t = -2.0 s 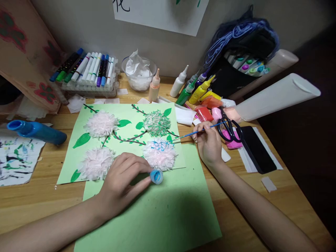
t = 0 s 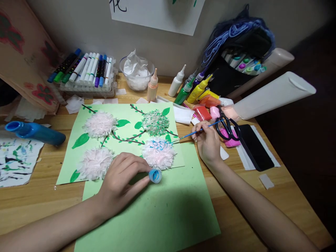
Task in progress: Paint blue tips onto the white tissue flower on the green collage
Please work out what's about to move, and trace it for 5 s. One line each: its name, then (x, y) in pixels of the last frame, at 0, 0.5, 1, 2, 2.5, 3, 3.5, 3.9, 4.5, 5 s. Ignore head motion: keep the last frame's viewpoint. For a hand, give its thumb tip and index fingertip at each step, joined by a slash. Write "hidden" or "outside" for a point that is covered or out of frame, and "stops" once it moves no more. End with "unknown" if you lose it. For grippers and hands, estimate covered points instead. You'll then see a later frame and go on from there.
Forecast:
thin blue paintbrush: (195, 132) (195, 131) (197, 131) (222, 189) (222, 198) (234, 154) (202, 133) stops
right hand: (202, 123)/(199, 131) (202, 122)/(199, 130) (208, 122)/(204, 130) (204, 185)/(196, 200) (197, 189)/(193, 205) (241, 141)/(227, 156) (209, 129)/(206, 131) (206, 130)/(203, 133) stops

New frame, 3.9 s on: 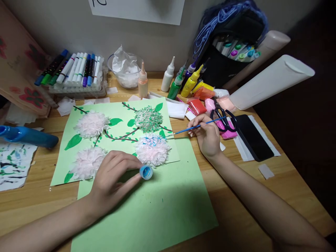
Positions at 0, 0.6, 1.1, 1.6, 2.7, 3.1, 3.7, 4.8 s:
thin blue paintbrush: (194, 127) (195, 127) (194, 127) (196, 127) hidden (205, 218) (238, 173) (182, 121)
right hand: (199, 123)/(196, 126) (198, 122)/(195, 126) (198, 122)/(195, 126) (199, 122)/(196, 126) (179, 212)/(166, 212) (171, 201)/(163, 210) unknown

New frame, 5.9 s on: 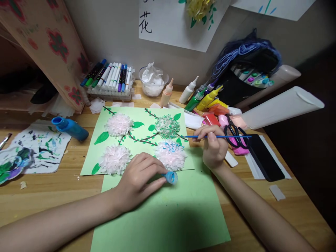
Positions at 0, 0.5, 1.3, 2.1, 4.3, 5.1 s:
thin blue paintbrush: (212, 137) (208, 151) (196, 152) (206, 154) (246, 191) (250, 187)
small blue paint bottle cap: (171, 178) (172, 178) (171, 178) (172, 178) (167, 171) (169, 173)
left hand: (165, 178)/(168, 175) (166, 178)/(168, 174) (166, 178)/(169, 174) (166, 178)/(168, 175) (161, 170)/(162, 169) (162, 173)/(163, 171)
right hand: (209, 133)/(200, 140) (194, 146)/(189, 151) (185, 146)/(181, 152) (191, 147)/(184, 153) (219, 186)/(200, 195) (260, 181)/(222, 190)

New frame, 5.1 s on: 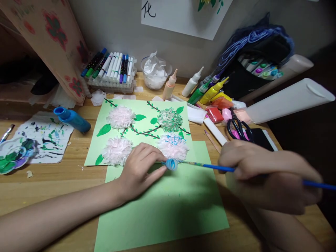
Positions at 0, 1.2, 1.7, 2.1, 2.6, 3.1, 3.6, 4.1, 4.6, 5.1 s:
thin blue paintbrush: (257, 174) (205, 137) (211, 131) (209, 123) (206, 123) (251, 172) (247, 188) (247, 192) (250, 185) (241, 158)
right hand: (268, 167)/(227, 178) (198, 132)/(189, 140) (203, 126)/(191, 133) (211, 115)/(199, 126) (207, 115)/(197, 125) (269, 169)/(229, 182) (229, 193)/(205, 186) (219, 192)/(199, 183) (224, 188)/(201, 182) (209, 158)/(198, 168)

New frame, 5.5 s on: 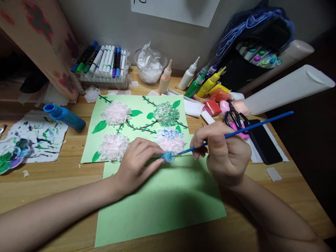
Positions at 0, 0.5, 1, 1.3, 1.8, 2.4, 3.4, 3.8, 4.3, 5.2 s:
thin blue paintbrush: (231, 134) (234, 145) (257, 135) (212, 105) (197, 116) (196, 117) (203, 131) (203, 135) (203, 137) (233, 131)
right hand: (206, 137)/(195, 153) (203, 145)/(190, 155) (238, 129)/(211, 147) (219, 94)/(204, 109) (199, 110)/(194, 116) (197, 111)/(192, 117) (201, 127)/(188, 132) (199, 131)/(187, 136) (198, 133)/(186, 137) (237, 124)/(213, 133)

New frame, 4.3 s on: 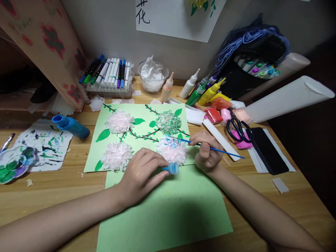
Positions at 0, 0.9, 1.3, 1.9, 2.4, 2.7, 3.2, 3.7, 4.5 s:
thin blue paintbrush: (206, 147) (236, 143) (264, 182) (275, 194) (264, 165) (275, 145) (206, 134) (191, 139) (195, 141)
right hand: (201, 143)/(189, 146) (240, 137)/(217, 144) (258, 184)/(218, 188) (230, 185)/(206, 189) (233, 165)/(209, 175) (261, 141)/(227, 154) (193, 133)/(186, 139) (184, 139)/(179, 145) (186, 140)/(180, 146)

